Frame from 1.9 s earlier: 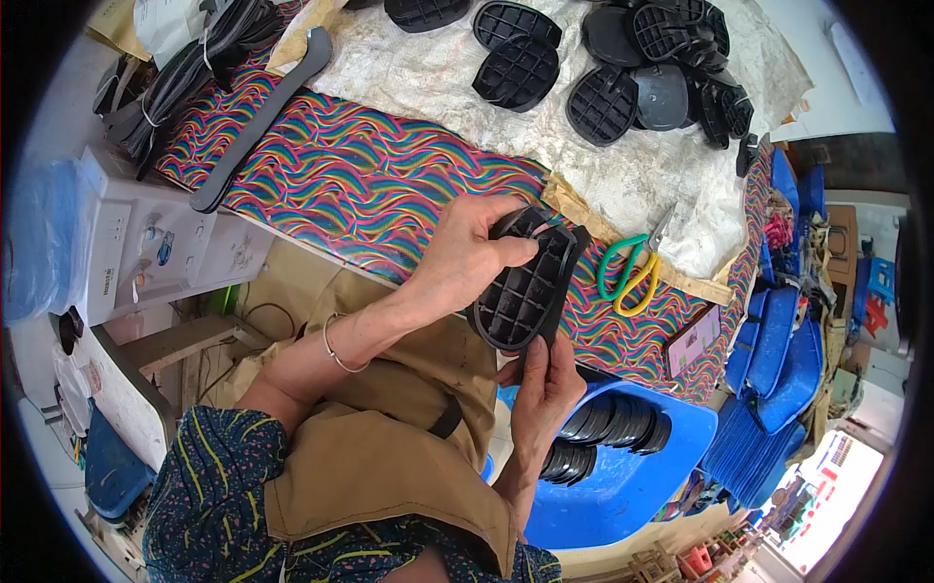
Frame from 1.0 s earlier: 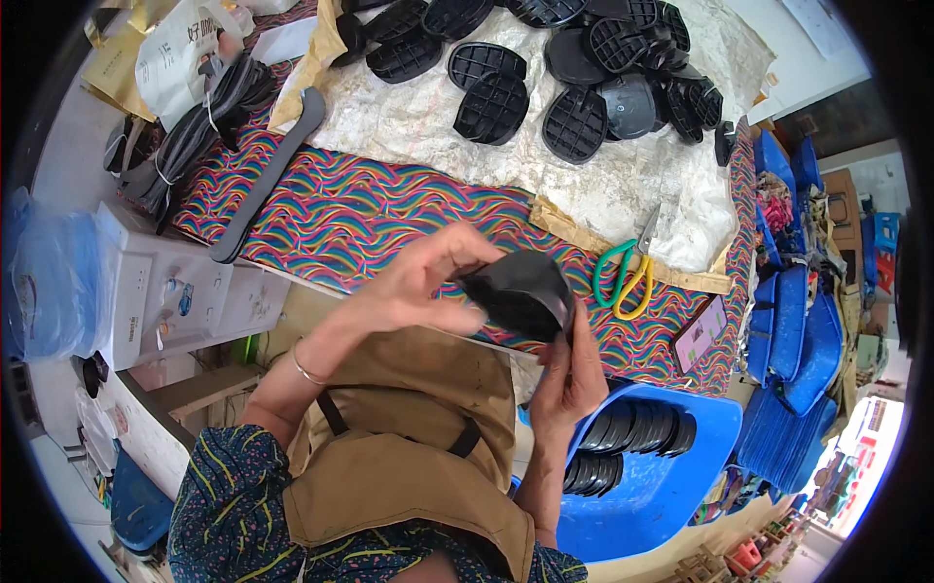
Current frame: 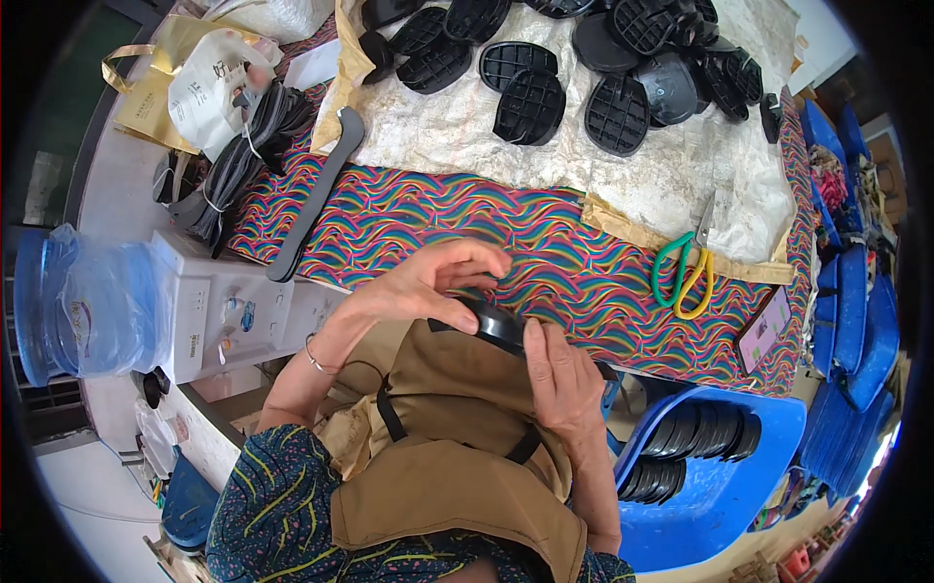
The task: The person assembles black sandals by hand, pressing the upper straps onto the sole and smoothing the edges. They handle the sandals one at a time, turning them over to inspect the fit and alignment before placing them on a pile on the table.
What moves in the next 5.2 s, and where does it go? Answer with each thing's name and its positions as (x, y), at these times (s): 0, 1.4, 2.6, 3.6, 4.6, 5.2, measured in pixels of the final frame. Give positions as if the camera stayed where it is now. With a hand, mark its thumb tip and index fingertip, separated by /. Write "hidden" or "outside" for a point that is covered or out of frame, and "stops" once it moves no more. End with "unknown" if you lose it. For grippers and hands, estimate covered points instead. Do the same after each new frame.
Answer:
black plastic heel block: (485, 321) (502, 331) (528, 327) (485, 437) (542, 388) (561, 377)
black leather wrapping strip: (496, 338) (526, 368) (546, 322) (554, 414) (604, 368) (620, 332)
left hand: (470, 331)/(502, 273) (500, 367)/(514, 315) (502, 343)/(557, 330) (498, 421)/(520, 379) (558, 351)/(557, 277) (574, 332)/(570, 264)
right hand: (544, 353)/(538, 323) (552, 386)/(565, 376) (552, 334)/(545, 339) (627, 448)/(635, 429) (596, 433)/(606, 411) (616, 438)/(605, 382)

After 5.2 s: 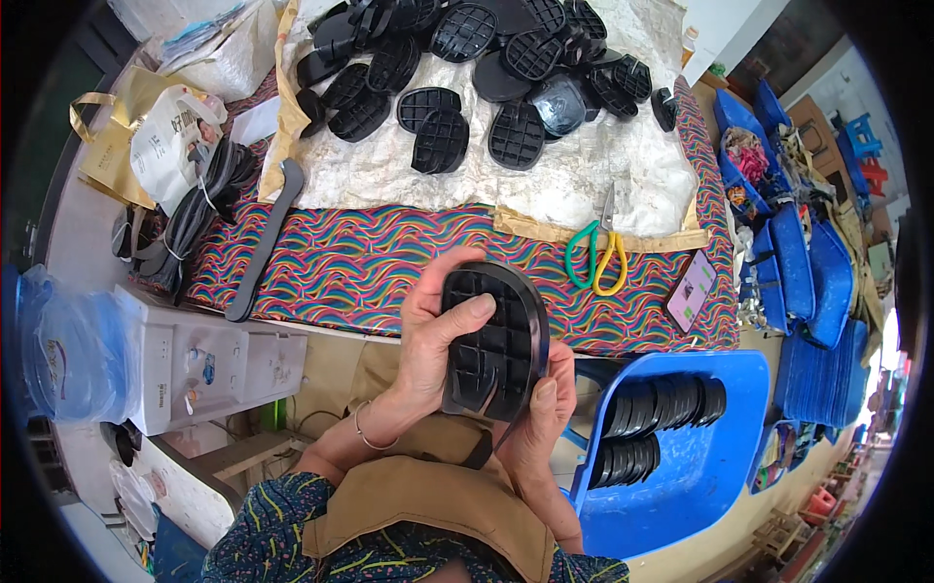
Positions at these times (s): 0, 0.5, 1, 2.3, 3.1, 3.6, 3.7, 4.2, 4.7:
black plastic heel block: (490, 343) (496, 342) (505, 349) (506, 361) (512, 355) (514, 355) (516, 354) (508, 367) (514, 367)
black leather wrapping strip: (531, 296) (490, 300) (511, 303) hidden hidden hidden hidden hidden hidden
left hand: (491, 300)/(480, 251) (492, 318)/(476, 274) (514, 327)/(506, 286) (496, 353)/(509, 310) (479, 362)/(481, 329) (487, 336)/(493, 333) (486, 356)/(479, 338) (496, 329)/(504, 324) (490, 313)/(502, 334)
right hand: (552, 384)/(533, 346) (537, 354)/(533, 329) (545, 363)/(537, 352) (553, 342)/(549, 323) (554, 346)/(573, 328) (555, 349)/(575, 328) (560, 349)/(578, 329) (548, 357)/(564, 336) (551, 354)/(566, 334)

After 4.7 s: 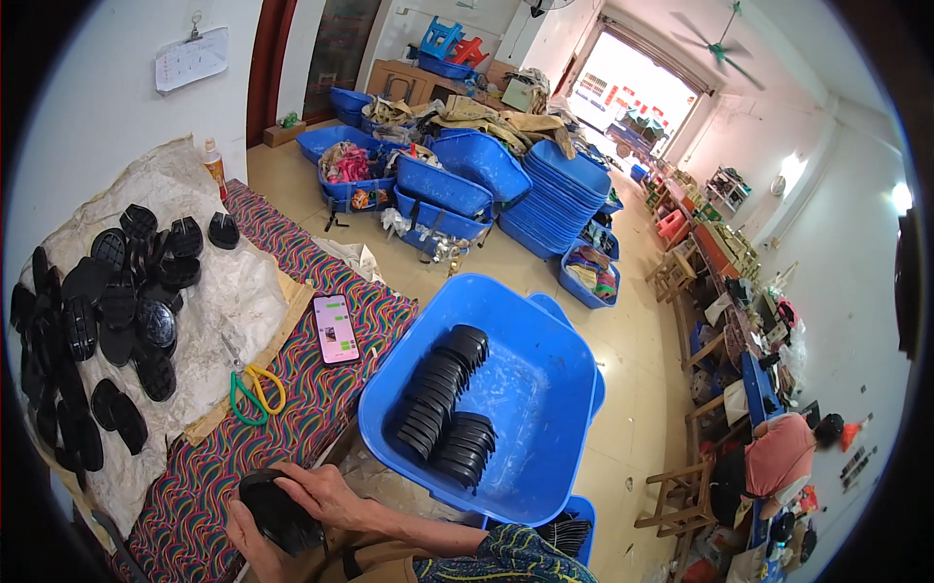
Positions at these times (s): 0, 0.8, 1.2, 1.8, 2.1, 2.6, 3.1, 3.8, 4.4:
black plastic heel block: (280, 512) (284, 514) (266, 514) (267, 535) (258, 528) (246, 515) (197, 499) (234, 500) (253, 489)
black leather wrapping strip: hidden hidden (242, 481) (238, 500) (231, 492) (218, 483) (175, 473) (209, 478) (234, 466)
left hand: (233, 500)/(257, 502) (259, 504)/(255, 481) (262, 508)/(242, 479) (262, 522)/(235, 467) (254, 518)/(224, 465) (239, 499)/(208, 465) (190, 496)/(157, 484) (224, 490)/(197, 471) (240, 506)/(223, 466)
right hand: (281, 483)/(273, 464) (286, 490)/(278, 478) (276, 489)/(257, 469) (258, 493)/(246, 487) (258, 485)/(244, 480) (246, 471)/(232, 458) (250, 497)/(239, 490) (238, 471)/(232, 461) (257, 453)/(248, 443)

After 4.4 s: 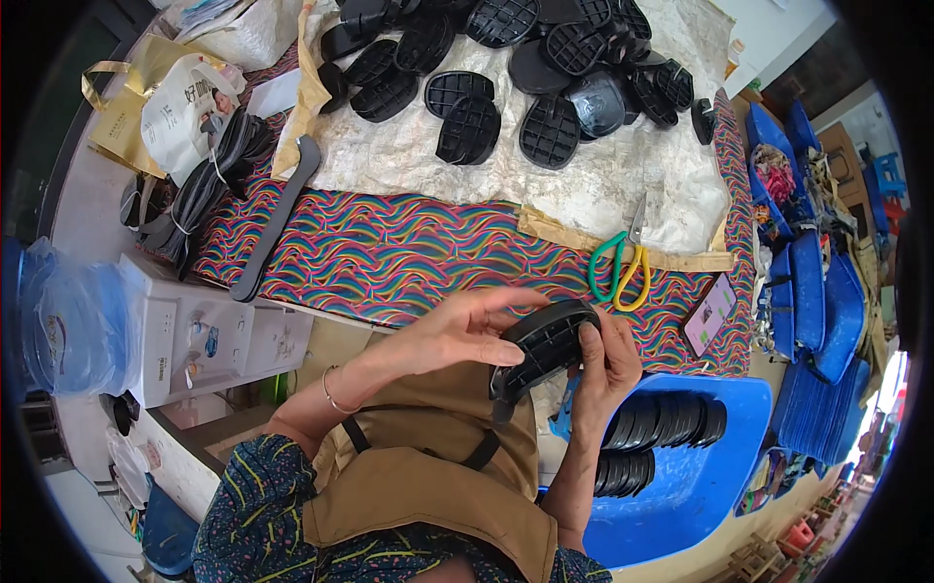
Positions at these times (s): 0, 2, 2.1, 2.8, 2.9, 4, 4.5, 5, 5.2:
black plastic heel block: (543, 347) (519, 306) (519, 307) (515, 300) (515, 300) (535, 287) (522, 291) (522, 285) (525, 284)
black leather wrapping strip: (558, 310) (525, 296) (525, 295) (521, 289) (520, 287) (540, 284) hidden hidden hidden
left hand: (524, 355)/(546, 295) (507, 301)/(515, 280) (507, 300)/(514, 279) (490, 293)/(499, 272) (492, 290)/(499, 270) (502, 293)/(528, 265) (510, 288)/(539, 278) (513, 285)/(535, 266) (516, 279)/(536, 260)
right hand: (586, 327)/(588, 308) (523, 312)/(535, 288) (524, 309)/(534, 287) (525, 303)/(531, 280) (526, 301)/(534, 279) (575, 307)/(571, 290) (535, 271)/(534, 263) (540, 265)/(533, 262) (550, 269)/(547, 262)

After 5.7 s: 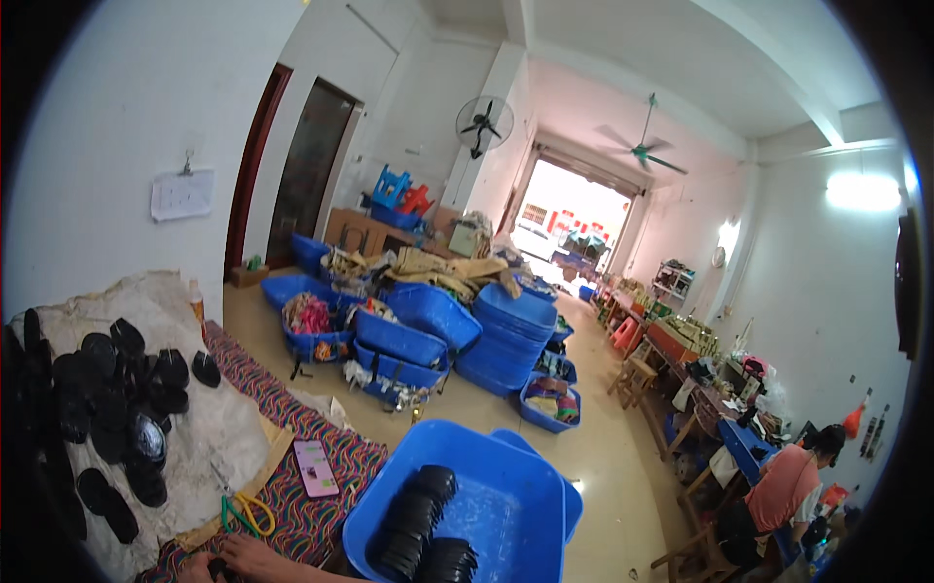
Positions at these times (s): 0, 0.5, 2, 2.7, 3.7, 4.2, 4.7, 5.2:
left hand: (228, 574)/(221, 562) (227, 574)/(221, 559) (214, 568)/(208, 555) (219, 575)/(214, 559) (208, 562)/(213, 561) (207, 572)/(206, 558) (199, 567)/(203, 557) (212, 578)/(204, 561)
right hand: (228, 569)/(218, 555) (222, 565)/(213, 552) (226, 573)/(232, 565) (233, 571)/(246, 572) stops

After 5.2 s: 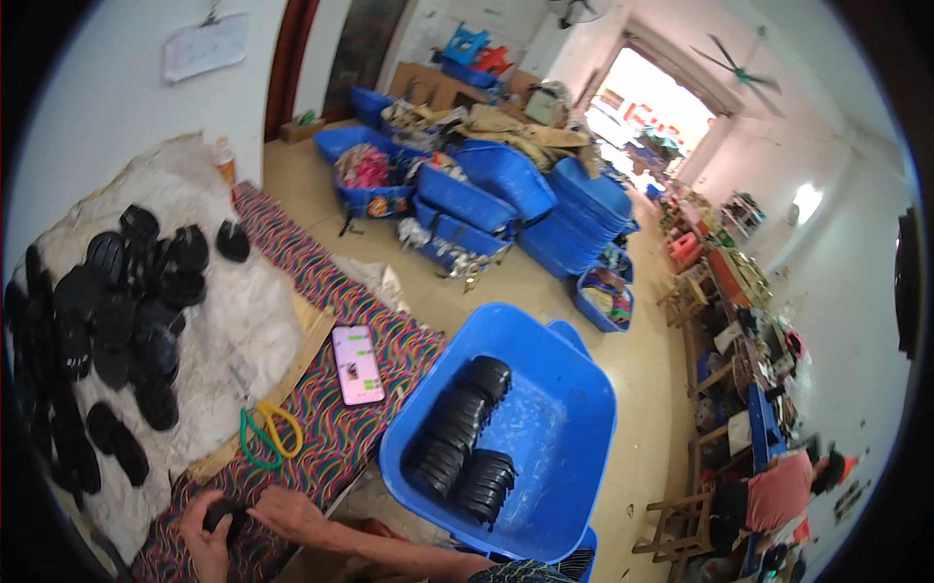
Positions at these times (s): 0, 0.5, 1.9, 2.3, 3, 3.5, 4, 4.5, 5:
black plastic heel block: (226, 519) (224, 526) (262, 558) (265, 563) (270, 571) (265, 570) (251, 561) (230, 552) (220, 535)
black leather wrapping strip: hidden (227, 514) (228, 524) (232, 532) (238, 542) (229, 541) (215, 539) (191, 525) hidden
left hand: (228, 518)/(220, 498) (240, 551)/(241, 540) (214, 554)/(237, 542) (223, 559)/(245, 555) (236, 564)/(242, 546) (234, 574)/(236, 542) (254, 572)/(225, 518) (192, 542)/(200, 502) (161, 524)/(189, 502)
right hand: (259, 512)/(261, 508) (289, 477)/(288, 514) (287, 533)/(271, 525) (272, 533)/(265, 527) (262, 536)/(261, 541) (260, 522)/(254, 540) (243, 525)/(246, 541) (255, 524)/(238, 522) (246, 554)/(229, 510)

